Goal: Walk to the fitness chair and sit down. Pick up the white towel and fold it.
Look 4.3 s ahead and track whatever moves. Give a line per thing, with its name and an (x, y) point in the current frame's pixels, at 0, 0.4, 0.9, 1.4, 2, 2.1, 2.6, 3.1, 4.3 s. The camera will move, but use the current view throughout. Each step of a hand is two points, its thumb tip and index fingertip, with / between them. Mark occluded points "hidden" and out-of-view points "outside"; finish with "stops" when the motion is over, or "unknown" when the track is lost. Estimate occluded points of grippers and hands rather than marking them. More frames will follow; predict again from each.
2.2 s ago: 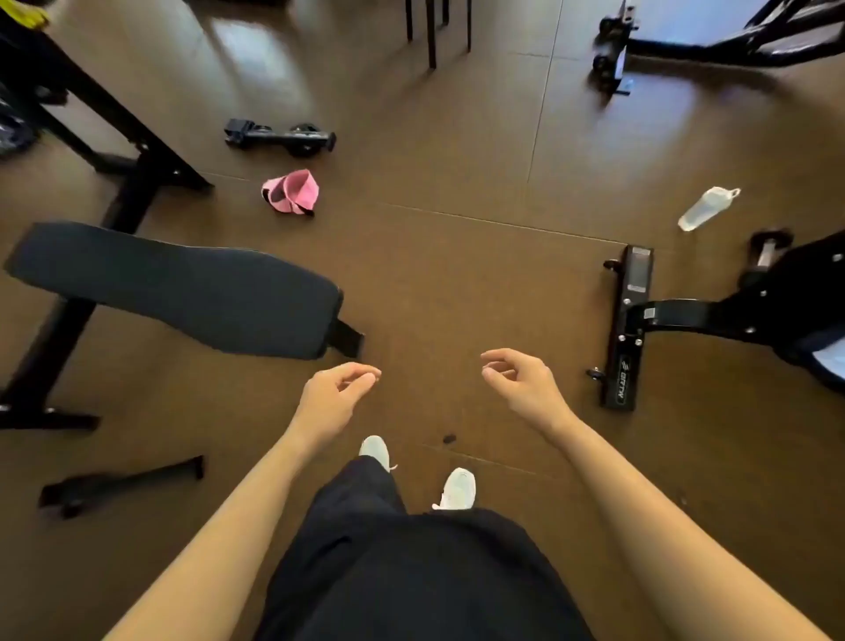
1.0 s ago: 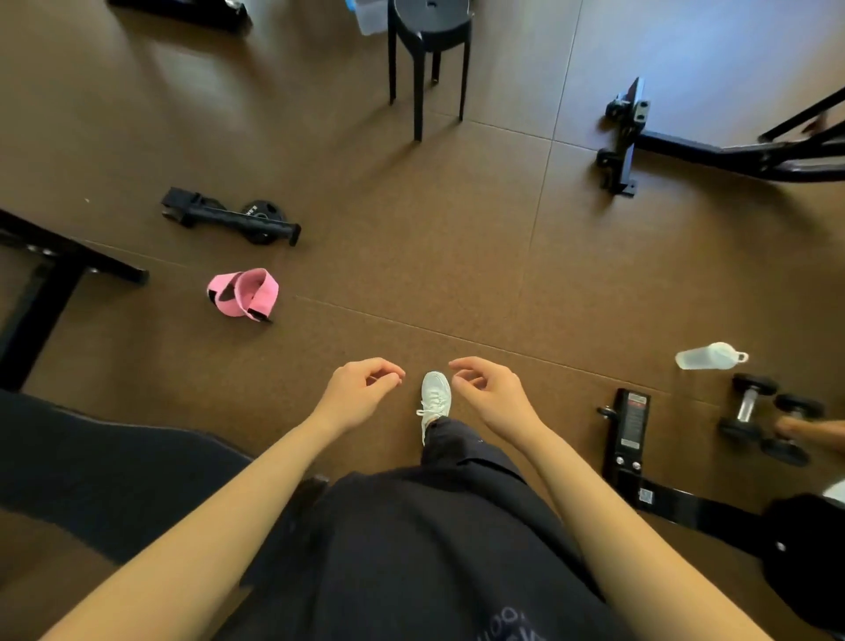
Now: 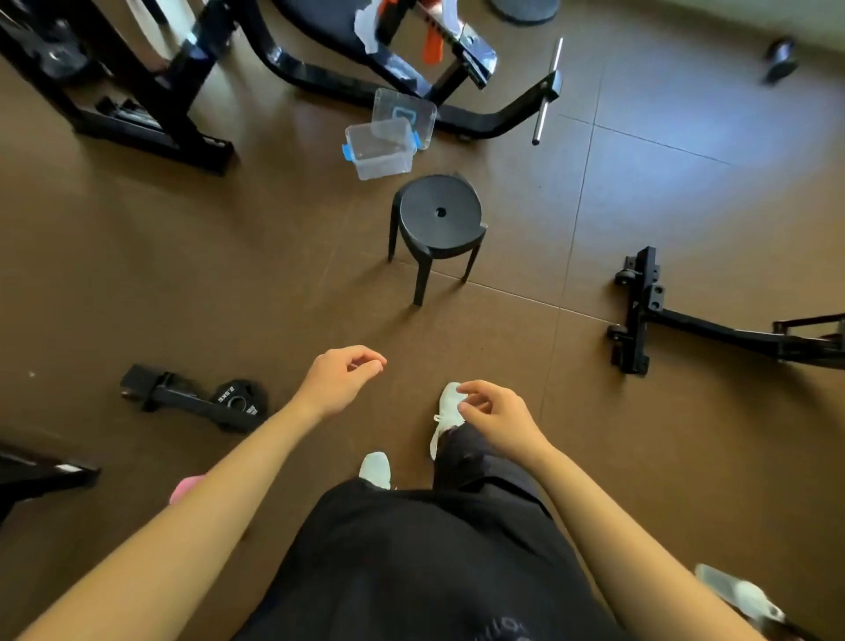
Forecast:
white towel: (370, 24) (370, 24) (370, 24) (370, 24) outside outside outside outside (380, 56)
left hand: (375, 365)/(384, 366) (450, 232)/(458, 234) (407, 79)/(417, 78) outside outside outside outside outside outside/(360, 6)
right hand: (462, 408)/(456, 395) (508, 228)/(502, 225) (480, 90)/(476, 93) outside outside outside outside outside (400, 91)/(402, 96)

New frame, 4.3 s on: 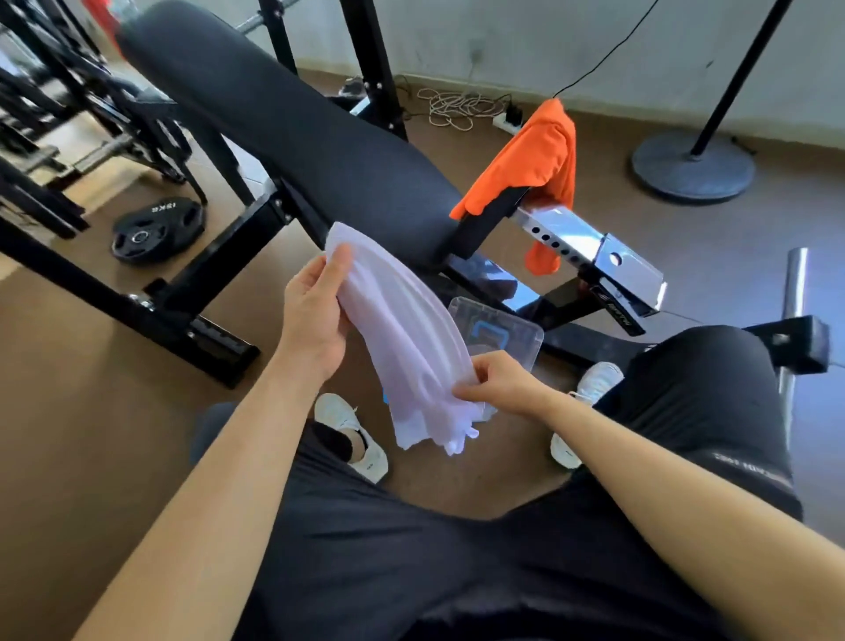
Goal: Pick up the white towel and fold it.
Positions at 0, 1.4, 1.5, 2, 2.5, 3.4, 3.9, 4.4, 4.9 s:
white towel: (409, 344) (415, 366) (420, 360) (435, 352) (461, 356) (454, 223) (476, 253) (472, 294) (450, 316)
left hand: (348, 250)/(357, 266) (288, 323)/(292, 325) (293, 324)/(297, 326) (318, 312)/(320, 321) (358, 380)/(359, 373) (301, 200)/(256, 216) (321, 292)/(309, 303) (304, 266)/(283, 280) (293, 250)/(279, 247)
right hand: (454, 392)/(461, 395) (549, 353)/(560, 353) (551, 334)/(561, 331) (569, 302)/(552, 306) (584, 292)/(586, 289) (627, 61)/(646, 53) (626, 43)/(638, 26) (655, 141)/(628, 144) (627, 180)/(604, 184)

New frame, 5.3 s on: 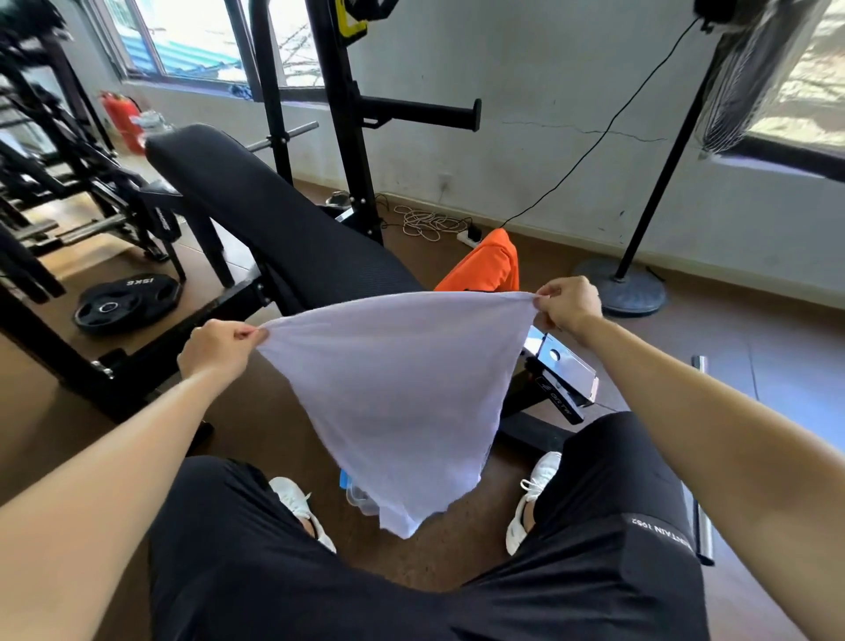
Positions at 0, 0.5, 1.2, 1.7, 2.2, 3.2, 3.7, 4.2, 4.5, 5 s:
white towel: (407, 390) (400, 407) (413, 412) (414, 415) (427, 393) (418, 354) (425, 379) (385, 367) (392, 363) (410, 382)
left hand: (266, 327)/(258, 334) (276, 314)/(271, 315) (412, 317)/(406, 300) (418, 330)/(408, 310) (369, 365)/(375, 365) (342, 290)/(378, 305) (387, 340)/(393, 339) (378, 285)/(384, 283) (350, 303)/(355, 308) (396, 320)/(411, 307)
right hand: (543, 307)/(537, 307) (532, 299)/(526, 291) (426, 319)/(421, 307) (419, 330)/(413, 318) (445, 311)/(453, 308) (481, 272)/(487, 278) (493, 293)/(496, 297) (436, 337)/(425, 341) (446, 312)/(449, 310) (413, 316)/(422, 282)

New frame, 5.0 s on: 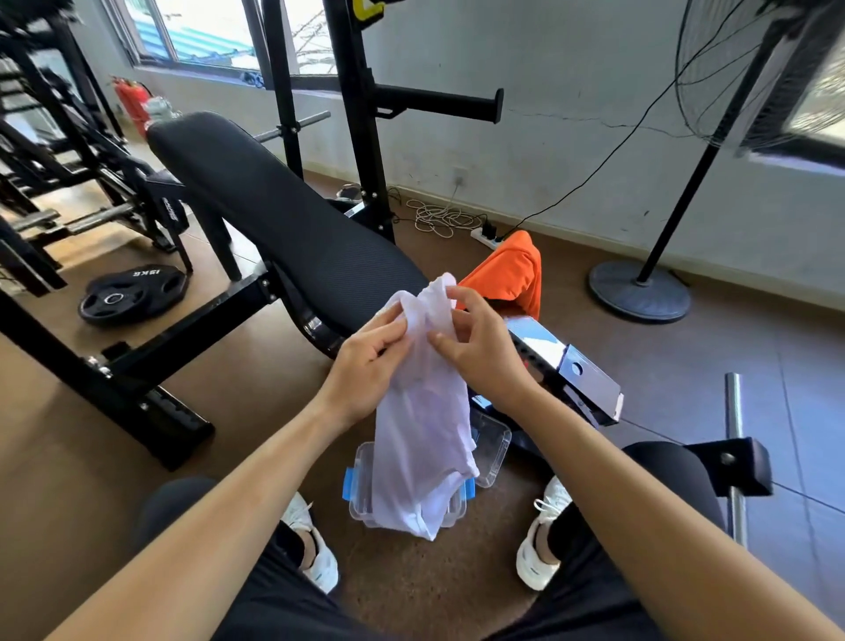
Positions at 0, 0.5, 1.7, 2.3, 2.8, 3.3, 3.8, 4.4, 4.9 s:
white towel: (422, 410) (442, 426) (462, 372) (474, 382) (416, 451) (424, 443) (430, 453) (443, 471) (437, 476)
left hand: (409, 338)/(427, 323) (406, 347)/(436, 331) (454, 386)/(445, 395) (454, 409)/(454, 410) (406, 403)/(416, 391) (414, 430)/(413, 392) (418, 445)/(405, 407) (414, 435)/(398, 412) (425, 443)/(425, 434)
right hand: (429, 334)/(439, 294) (432, 342)/(428, 325) (505, 289)/(488, 286) (523, 256)/(534, 244) (470, 396)/(470, 374) (429, 436)/(446, 381) (448, 435)/(444, 399) (447, 430)/(445, 414) (450, 445)/(457, 436)

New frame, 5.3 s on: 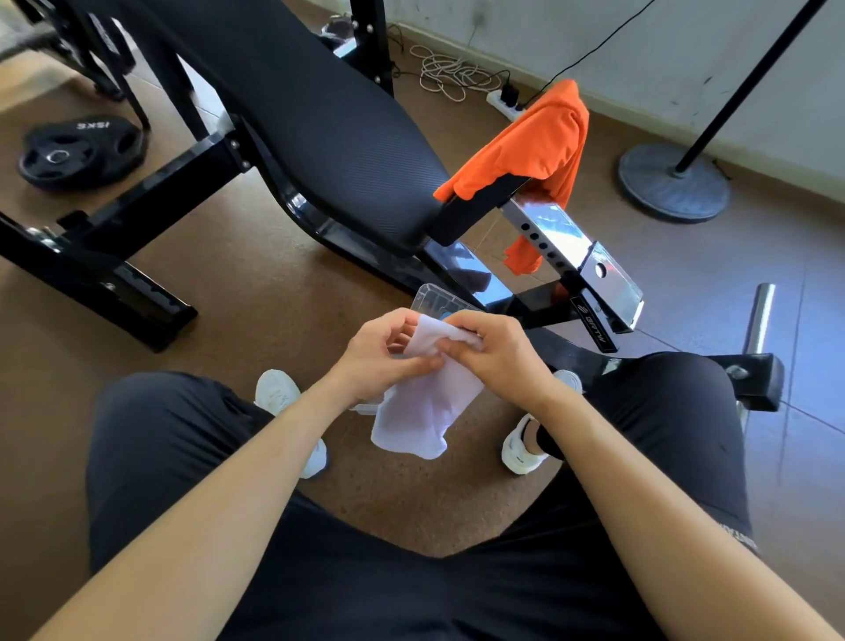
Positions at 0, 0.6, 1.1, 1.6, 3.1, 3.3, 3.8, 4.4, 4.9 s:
white towel: (425, 394) (490, 339) (447, 353) (423, 363) (433, 377) (427, 364) (430, 370) (418, 373) (401, 358)
left hand: (440, 359)/(434, 334) (432, 375)/(429, 371) (393, 338)/(391, 350) (404, 345)/(408, 361) (429, 364)/(431, 355) (426, 349)/(426, 342) (424, 358)/(423, 332) (413, 353)/(413, 336) (395, 335)/(391, 335)
right hand: (440, 342)/(435, 336) (565, 266)/(559, 259) (553, 310)/(545, 315) (466, 332)/(462, 324) (459, 337)/(480, 303) (419, 372)/(441, 313) (416, 382)/(434, 312) (418, 384)/(422, 320) (400, 360)/(400, 320)

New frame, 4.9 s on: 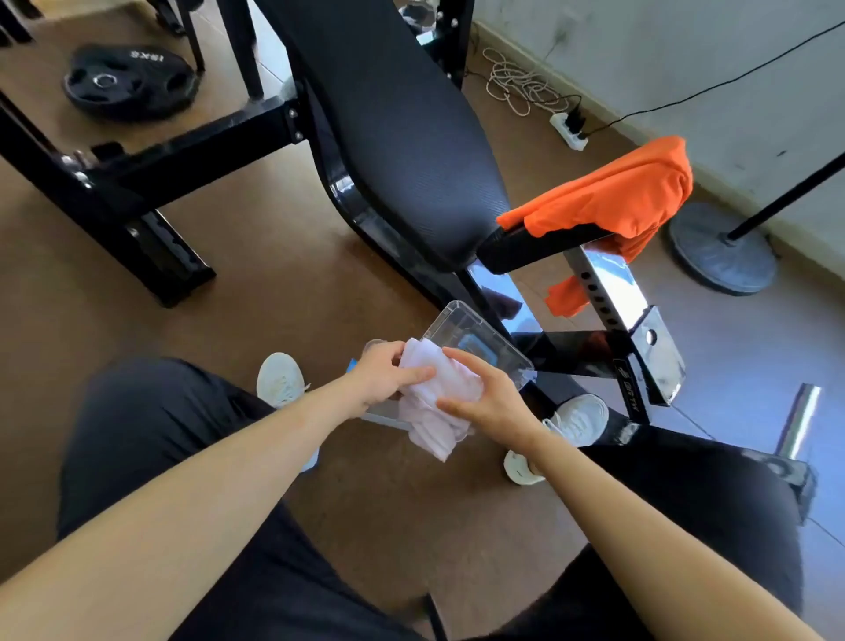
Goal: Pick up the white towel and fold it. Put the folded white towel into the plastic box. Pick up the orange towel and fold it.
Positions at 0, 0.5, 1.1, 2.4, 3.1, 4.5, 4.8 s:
white towel: (436, 394) (413, 390) (383, 379) (386, 388) (386, 388) hidden hidden
orange towel: (614, 192) (614, 192) (614, 192) (614, 192) (614, 192) (464, 394) (484, 443)
left hand: (433, 367)/(427, 362) (386, 379)/(375, 374) (351, 391)/(350, 379) (364, 385)/(359, 371) (505, 262)/(509, 250) (451, 331)/(438, 352) (436, 394)/(435, 396)
right hand: (435, 397)/(442, 351) (414, 389)/(423, 370) (382, 380)/(398, 375) (408, 389)/(407, 368) (612, 242)/(634, 231) (547, 382)/(549, 385) (529, 429)/(534, 436)

